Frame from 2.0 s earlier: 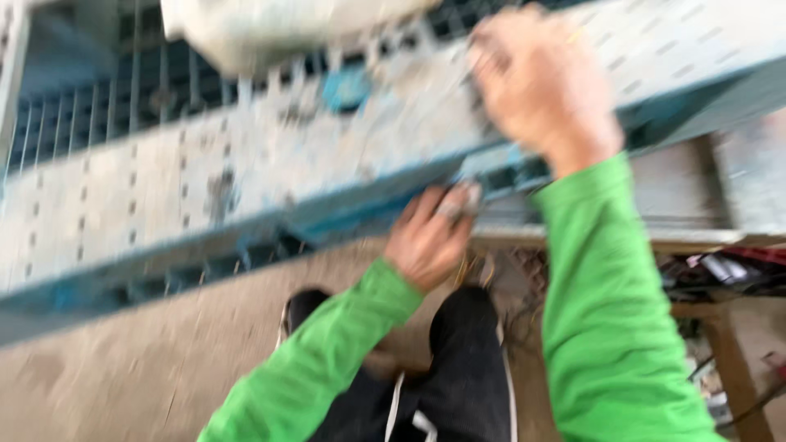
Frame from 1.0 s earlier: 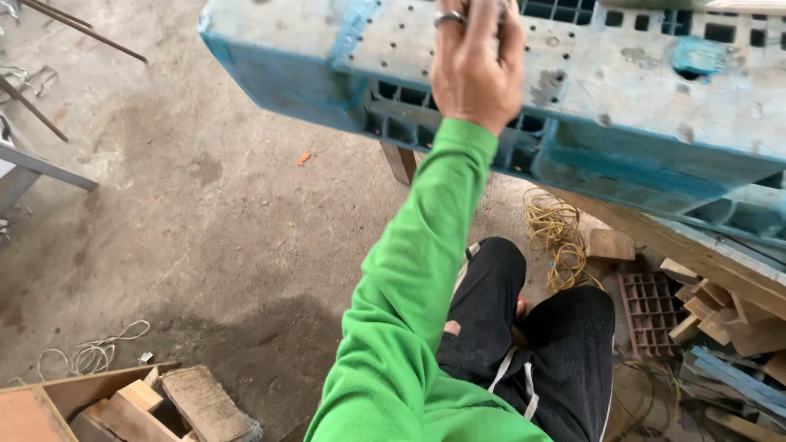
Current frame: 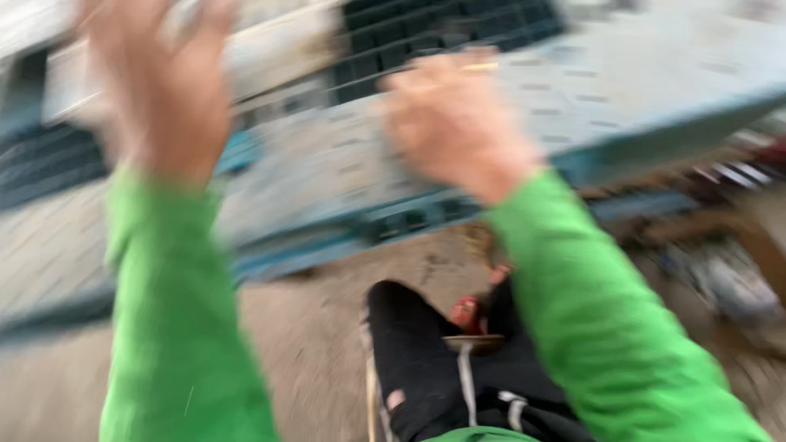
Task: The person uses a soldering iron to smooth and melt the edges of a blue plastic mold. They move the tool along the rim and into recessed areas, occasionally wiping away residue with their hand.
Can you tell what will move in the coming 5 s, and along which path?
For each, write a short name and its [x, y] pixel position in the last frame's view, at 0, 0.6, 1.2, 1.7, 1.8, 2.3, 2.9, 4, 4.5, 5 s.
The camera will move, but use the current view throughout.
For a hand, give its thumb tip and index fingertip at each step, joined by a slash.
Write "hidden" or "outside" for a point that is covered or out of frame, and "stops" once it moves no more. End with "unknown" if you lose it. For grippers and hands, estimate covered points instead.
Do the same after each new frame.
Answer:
soldering iron with green handle: hidden outside outside [768, 320] [685, 325] [495, 319] [487, 278] [478, 240] stops
large blue plastic pallet mold: [344, 135] [380, 133] stops
left hand: [239, 0]/outside [741, 80]/[716, 30] [701, 90]/[659, 53] [381, 26]/[385, 11] [387, 52]/[385, 29] [414, 88]/[413, 50] [413, 53]/[429, 8] [457, 37]/[436, 5] [462, 34]/[439, 7] [456, 37]/[431, 7]
right hand: [382, 91]/[386, 79] outside outside [748, 342]/[740, 301] [656, 385]/[652, 344] [500, 389]/[480, 334] [501, 321]/[475, 279] [491, 258]/[462, 237] [500, 251]/[462, 235] [489, 255]/[460, 238]

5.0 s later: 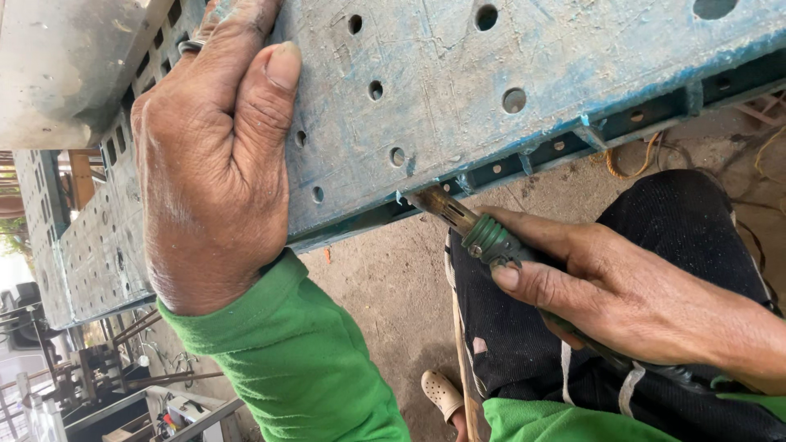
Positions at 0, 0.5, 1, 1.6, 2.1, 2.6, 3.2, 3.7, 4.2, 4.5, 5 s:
soldering iron with green handle: [488, 241] [491, 230] [496, 221] [499, 244] [504, 250] [513, 273] [498, 249] [495, 240] [487, 243] [480, 235] [487, 231]
left hand: [284, 62]/outside [286, 70]/outside [296, 57]/outside [293, 64]/outside [292, 68]/outside [288, 65]/[286, 0] [292, 66]/[284, 6] [293, 68]/[284, 9] [285, 77]/[281, 11] [285, 83]/[280, 19] [283, 75]/[281, 17]
right hand: [491, 270]/[479, 227] [489, 261]/[491, 218] [492, 253]/[498, 192] [497, 278]/[501, 239] [504, 283]/[510, 242] [516, 310]/[503, 254] [498, 284]/[501, 229] [495, 274]/[503, 225] [486, 275]/[494, 236] [483, 265]/[490, 227] [490, 264]/[499, 220]

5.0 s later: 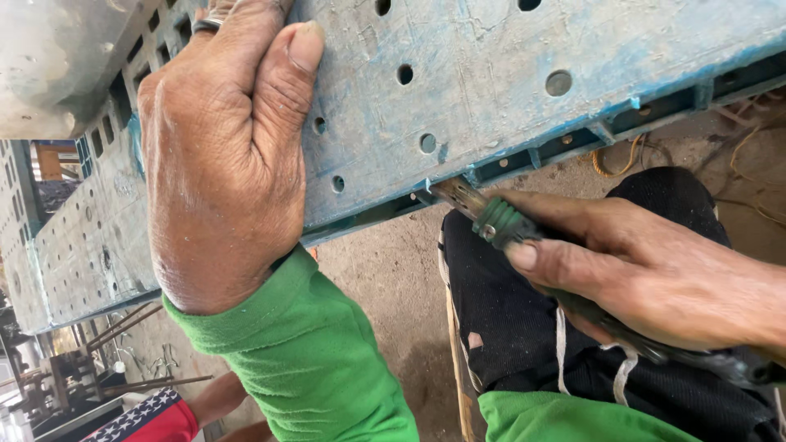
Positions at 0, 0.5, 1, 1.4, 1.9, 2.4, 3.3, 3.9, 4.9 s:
soldering iron with green handle: [496, 221] [504, 222] [519, 253] [511, 241] [526, 264] [500, 220] [499, 227] [529, 262] [540, 279]
left hand: [299, 47]/outside [303, 60]/outside [298, 52]/outside [305, 49]/outside [311, 38]/outside [301, 45]/outside [303, 63]/outside [472, 328]/[490, 241] [529, 323]/[574, 257]
right hand: [503, 253]/[506, 209] [503, 254]/[502, 201] [523, 287]/[525, 242] [519, 276]/[517, 233] [533, 295]/[516, 248] [507, 253]/[507, 203] [517, 256]/[510, 219] [553, 295]/[541, 254] [573, 322]/[545, 276]

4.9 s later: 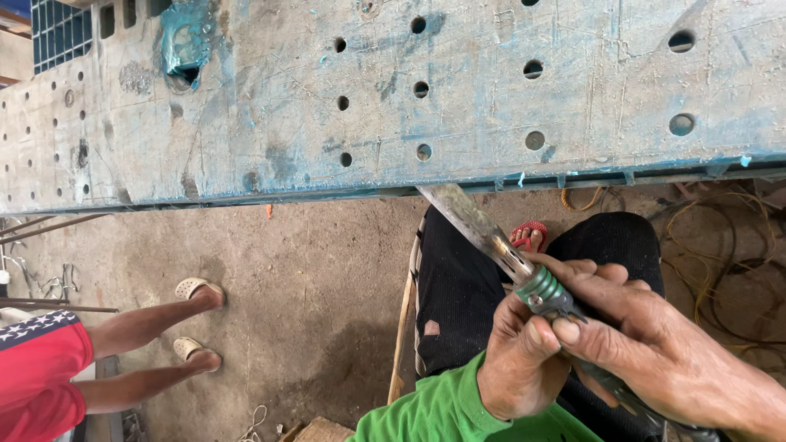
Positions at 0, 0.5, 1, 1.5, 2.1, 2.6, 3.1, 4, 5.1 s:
soldering iron with green handle: [536, 286] [531, 269] [523, 250] [533, 274] [531, 251] [538, 296] [537, 288] [536, 299] [528, 269]
left hand: [541, 325]/[585, 272] [535, 304]/[575, 257] [522, 288]/[561, 238] [531, 312]/[568, 258] [527, 285]/[565, 250] [535, 337]/[566, 288] [530, 327]/[563, 272] [534, 343]/[564, 288] [525, 316]/[519, 259]
right hand: [563, 331]/[537, 284] [551, 306]/[531, 275] [547, 287]/[524, 237] [558, 314]/[537, 270] [550, 288]/[537, 247] [560, 341]/[538, 282] [558, 330]/[541, 275] [557, 344]/[537, 287] [551, 313]/[540, 248]

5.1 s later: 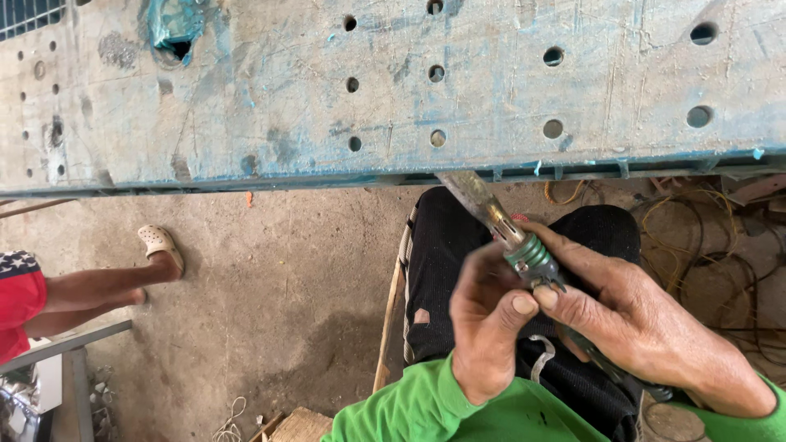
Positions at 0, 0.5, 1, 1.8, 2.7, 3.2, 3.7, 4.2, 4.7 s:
soldering iron with green handle: [524, 254] [521, 287] [513, 248] [510, 241] [516, 246] [518, 275] [527, 256] [496, 279] [510, 285]
left hand: [526, 295]/[520, 241] [241, 16]/outside outside [304, 9]/outside [303, 0]/outside outside/[289, 10] unknown
right hand: [547, 296]/[535, 235] [542, 337]/[521, 266] [527, 293]/[514, 230] [529, 284]/[509, 225] [533, 286]/[506, 235] [536, 325]/[508, 265] [543, 302]/[528, 235] [497, 323]/[499, 256] [505, 320]/[512, 262]

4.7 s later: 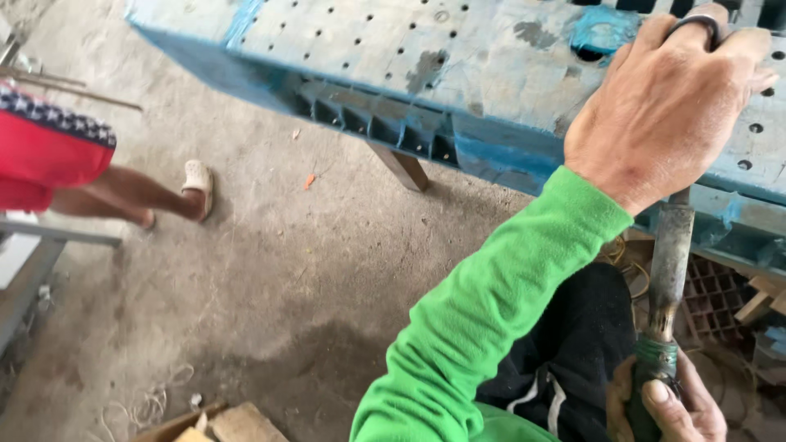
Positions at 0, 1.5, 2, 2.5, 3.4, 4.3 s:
soldering iron with green handle: [657, 346] [673, 359] [669, 348] [687, 367] [691, 345] [725, 354]
left hand: [768, 61]/[762, 36] outside/[772, 6] [771, 36]/[752, 10] [770, 17]/[758, 8] [671, 283]/[672, 278] [775, 397]/[782, 365]
right hand: [653, 376]/[654, 327] [684, 411]/[671, 347] [680, 397]/[669, 347] [705, 420]/[673, 353] [721, 394]/[685, 335] [734, 404]/[698, 344]

